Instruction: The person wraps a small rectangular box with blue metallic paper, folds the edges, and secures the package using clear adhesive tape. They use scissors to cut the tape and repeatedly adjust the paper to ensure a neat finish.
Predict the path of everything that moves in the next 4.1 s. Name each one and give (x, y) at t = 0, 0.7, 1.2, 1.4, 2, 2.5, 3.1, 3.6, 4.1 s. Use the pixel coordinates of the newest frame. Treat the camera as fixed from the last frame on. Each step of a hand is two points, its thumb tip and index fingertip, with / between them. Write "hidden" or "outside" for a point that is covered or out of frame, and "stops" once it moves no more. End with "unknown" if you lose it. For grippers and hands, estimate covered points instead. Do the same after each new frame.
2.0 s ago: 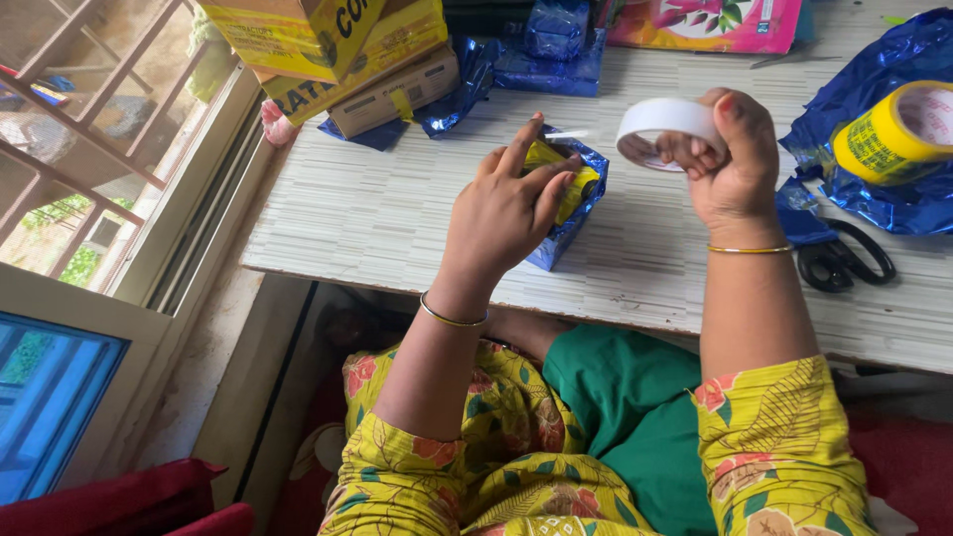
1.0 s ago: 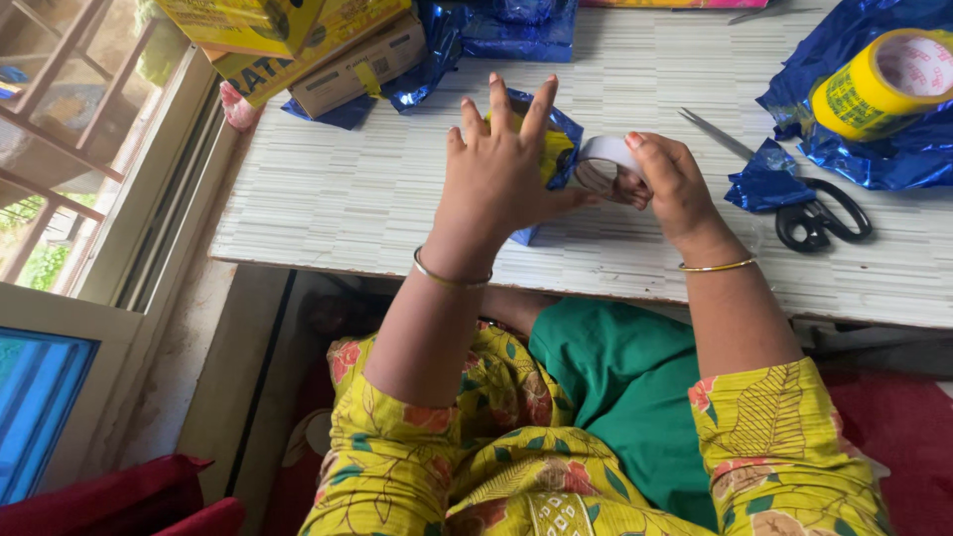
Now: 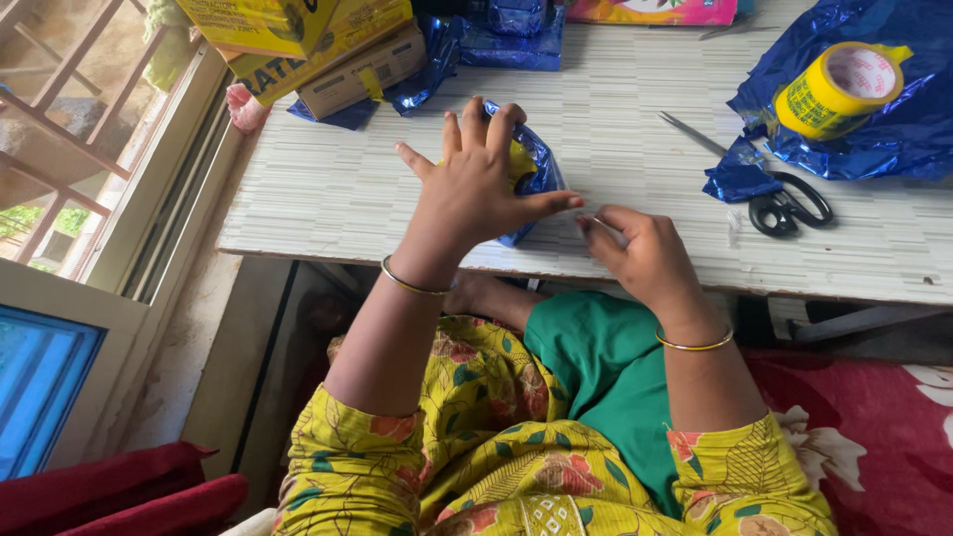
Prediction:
small box wrapped in blue foil: (524, 171) (450, 197) (481, 204) (478, 204) (460, 205) (522, 198) (534, 144) (498, 150) (478, 161)
clear adhesive tape roll: (603, 231) (559, 211) (577, 178) (574, 180) (566, 166) hidden hidden (584, 135) (590, 123)
left hand: (572, 203)/(512, 110) (454, 212)/(405, 154) (427, 183)/(437, 134) (412, 158)/(444, 128) (389, 159)/(444, 146) (454, 151)/(470, 134) (557, 102)/(503, 67) (505, 151)/(469, 95) (465, 171)/(439, 112)
right hand: (581, 224)/(600, 236) (530, 228)/(567, 227) (555, 197)/(592, 187) (590, 159)/(604, 183) (551, 148)/(576, 159) (555, 138)/(573, 153) (579, 110)/(588, 125) (574, 126)/(594, 137) (564, 122)/(601, 122)

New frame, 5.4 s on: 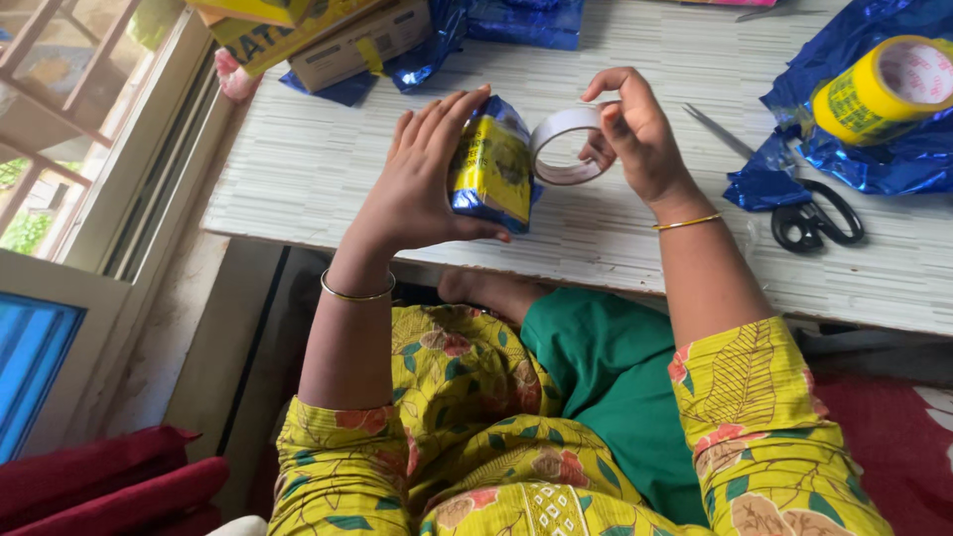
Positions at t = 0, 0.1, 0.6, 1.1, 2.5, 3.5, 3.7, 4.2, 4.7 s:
small box wrapped in blue foil: (493, 164) (486, 170) (424, 186) (498, 101) stops
clear adhesive tape roll: (572, 146) (573, 152) (555, 181) (551, 182) (541, 220) (546, 233) (546, 236) (536, 235) (544, 238)
black-handled scissors: (786, 191) (786, 191) (786, 191) (786, 191) (786, 191) (796, 174) (732, 234) (675, 186) (820, 178)
small blue foil paper scrap: (764, 180) (764, 180) (764, 180) (764, 180) (764, 180) (707, 195) (695, 198) (583, 77) hidden
left hand: (507, 247)/(484, 95) (490, 246)/(458, 96) (417, 244)/(372, 131) (464, 278)/(407, 236) (501, 166)/(465, 161) (559, 276)/(552, 256) (558, 282)/(543, 263) (547, 283)/(524, 270) (547, 287)/(525, 272)
right hand: (612, 120)/(594, 107) (616, 117)/(605, 102) (547, 153)/(540, 161) (544, 160)/(533, 161) (526, 278)/(559, 202) (809, 246)/(786, 228) (766, 290)/(746, 257) (712, 223)/(706, 206) (846, 241)/(855, 219)

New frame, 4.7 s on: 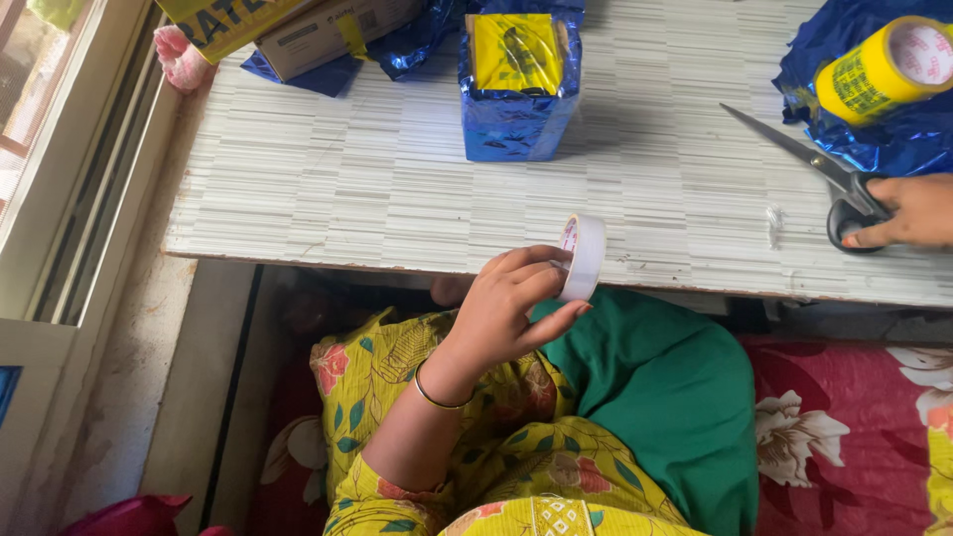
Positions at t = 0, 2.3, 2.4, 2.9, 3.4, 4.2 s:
small box wrapped in blue foil: (518, 82) (518, 82) (518, 82) (518, 82) (542, 112) (577, 197)
clear adhesive tape roll: (582, 258) (682, 328) (683, 326) (707, 330) stops
black-handled scissors: (826, 171) (865, 215) stops
left hand: (582, 310)/(556, 292) (650, 393)/(667, 342) (652, 397)/(665, 342) (585, 289)/(545, 257) (549, 186)/(477, 43) (567, 262)/(496, 140)

